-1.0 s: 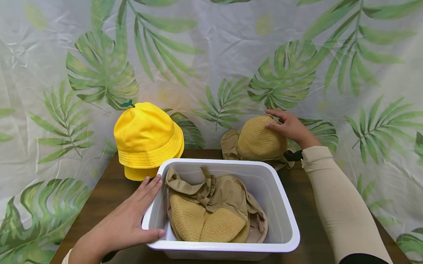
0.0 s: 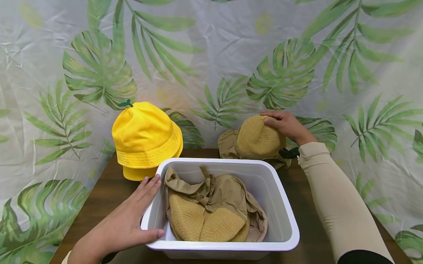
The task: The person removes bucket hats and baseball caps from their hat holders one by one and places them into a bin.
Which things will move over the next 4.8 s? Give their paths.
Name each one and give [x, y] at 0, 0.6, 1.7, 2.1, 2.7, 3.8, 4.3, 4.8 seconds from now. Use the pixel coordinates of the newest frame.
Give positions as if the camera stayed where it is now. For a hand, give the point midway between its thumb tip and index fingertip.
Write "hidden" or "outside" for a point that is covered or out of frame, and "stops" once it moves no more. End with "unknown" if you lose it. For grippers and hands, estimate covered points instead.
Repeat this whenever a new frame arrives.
tan woven hat with khaki brim: [256, 141] [256, 141] [263, 129] [264, 122] [246, 125] [225, 149] [215, 163] [212, 174]
right hand: [265, 118] [266, 116] [277, 97] [282, 87] [262, 84] [241, 101] [225, 120] [221, 148]

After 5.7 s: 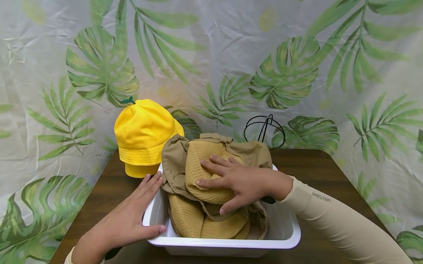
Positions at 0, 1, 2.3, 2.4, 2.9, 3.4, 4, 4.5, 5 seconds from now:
tan woven hat with khaki brim: [211, 175] [211, 177] [208, 182] [208, 182] [206, 186] [207, 186] [205, 190] stops
right hand: [212, 196] [204, 210] [200, 214] [199, 211] [199, 185] [204, 170] [202, 185] [203, 198] [203, 207]

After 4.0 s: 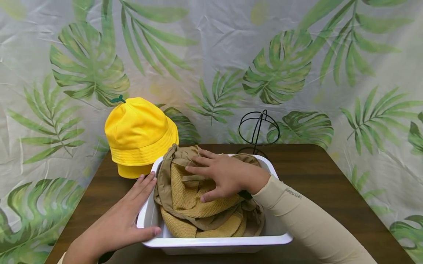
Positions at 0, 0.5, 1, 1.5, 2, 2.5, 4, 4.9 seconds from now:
tan woven hat with khaki brim: [200, 188] [199, 187] [197, 189] [199, 196] [200, 195] [202, 198] [197, 202] [195, 201]
right hand: [197, 184] [198, 197] [199, 206] [198, 214] [194, 197] [185, 180] [188, 218] [188, 217]

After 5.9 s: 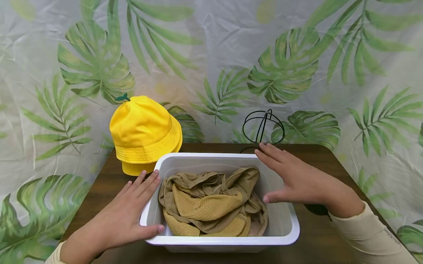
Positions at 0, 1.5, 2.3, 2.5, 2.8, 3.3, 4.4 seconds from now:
left hand: [166, 199] [149, 137] [139, 93] [142, 97] [144, 100] stops
right hand: [259, 173] [278, 200] stops

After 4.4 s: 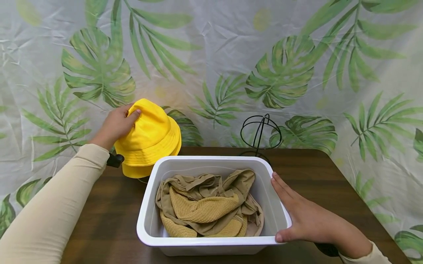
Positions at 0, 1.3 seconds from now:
yellow bucket hat with green sprout: [147, 133] [160, 116]
left hand: [143, 106] [166, 81]

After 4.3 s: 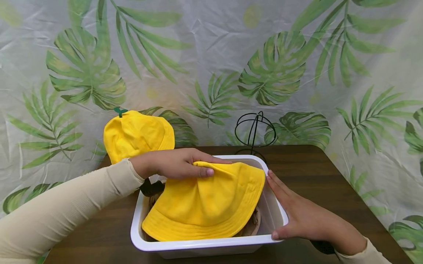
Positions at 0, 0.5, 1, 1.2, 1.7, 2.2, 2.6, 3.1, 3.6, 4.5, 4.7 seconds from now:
yellow bucket hat with green sprout: [205, 201] [219, 189] [209, 207] [209, 200] [209, 195] [210, 194] [212, 198] [212, 203] [215, 209] [210, 203] [210, 203]
left hand: [226, 169] [233, 151] [230, 164] [226, 161] [223, 176] [216, 200] [214, 208] [214, 212] [218, 220] [194, 165] [182, 148]

